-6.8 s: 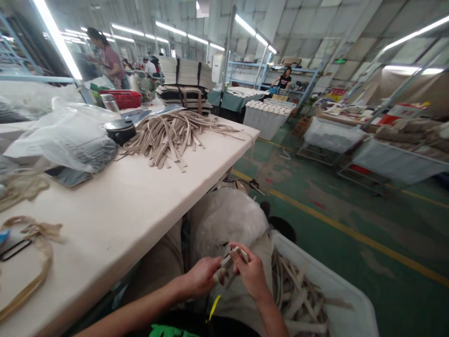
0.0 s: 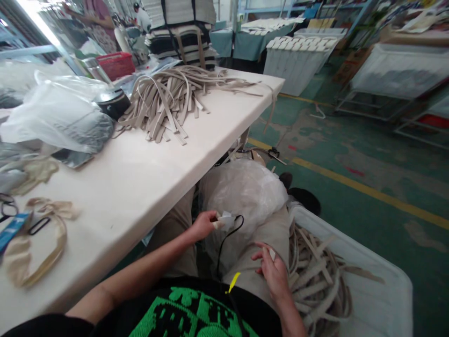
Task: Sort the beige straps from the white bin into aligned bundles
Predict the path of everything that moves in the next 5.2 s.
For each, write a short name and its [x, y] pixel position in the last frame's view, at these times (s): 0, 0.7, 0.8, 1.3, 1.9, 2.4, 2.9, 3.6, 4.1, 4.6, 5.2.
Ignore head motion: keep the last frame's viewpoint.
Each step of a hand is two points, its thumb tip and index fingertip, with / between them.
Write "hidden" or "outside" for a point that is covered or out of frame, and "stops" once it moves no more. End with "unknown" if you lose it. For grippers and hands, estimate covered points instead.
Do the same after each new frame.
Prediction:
beige strap: hidden hidden hidden hidden hidden hidden hidden hidden hidden [217, 205] [215, 228]
clear plastic sleeve: [226, 220] [231, 220] [231, 221] [227, 206] [229, 215] [233, 212] [228, 207] [214, 225] [204, 215] [195, 206] [199, 212]
left hand: [224, 223]/[217, 224] [227, 216]/[218, 222] [229, 225]/[223, 232] [231, 222]/[235, 210] [212, 238]/[215, 243] [208, 259]/[210, 264] [209, 236]/[210, 242] [224, 237]/[224, 240] unknown
right hand: [263, 246]/[257, 243] [233, 222]/[232, 230] [233, 217]/[235, 229] [228, 201]/[230, 210] [247, 175]/[249, 179] [249, 160]/[251, 165] [248, 168]/[248, 171] [209, 208]/[202, 216] unknown

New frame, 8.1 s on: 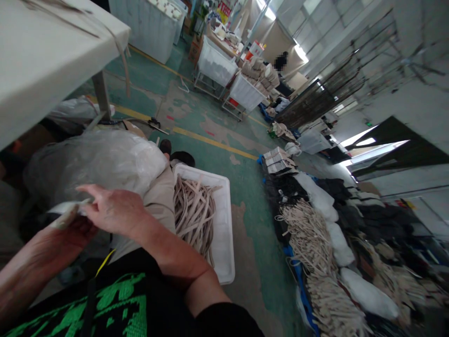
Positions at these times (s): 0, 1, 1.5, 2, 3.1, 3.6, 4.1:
beige strap: [76, 207] [63, 211] [100, 226] [134, 201] [138, 190] hidden hidden
clear plastic sleeve: [63, 208] [35, 209] [85, 226] [134, 201] [138, 190] hidden hidden
left hand: [67, 212]/[76, 202] [43, 203]/[56, 204] [34, 206]/[66, 204] [60, 196]/[85, 197] [126, 232]/[127, 236] [91, 213]/[94, 207] outside
right hand: [85, 207]/[80, 188] [78, 213]/[60, 218] [106, 213]/[102, 217] [128, 177]/[127, 176] [146, 167]/[146, 165] unknown

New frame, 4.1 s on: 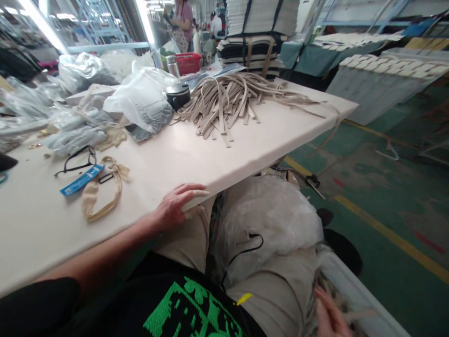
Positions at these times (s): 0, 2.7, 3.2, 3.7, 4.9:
bundle of beige straps: hidden [215, 112] [210, 115] hidden [177, 137]
left hand: [201, 210]/[207, 196] [213, 112]/[206, 101] [204, 111]/[205, 109] unknown
right hand: [303, 294]/[301, 286] [245, 149]/[248, 146] [242, 146]/[246, 143] stops

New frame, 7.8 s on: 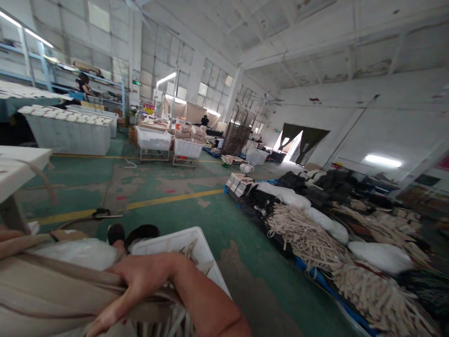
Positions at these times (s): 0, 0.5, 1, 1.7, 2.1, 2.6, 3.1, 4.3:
bundle of beige straps: [63, 286] outside outside outside outside outside outside [102, 304]

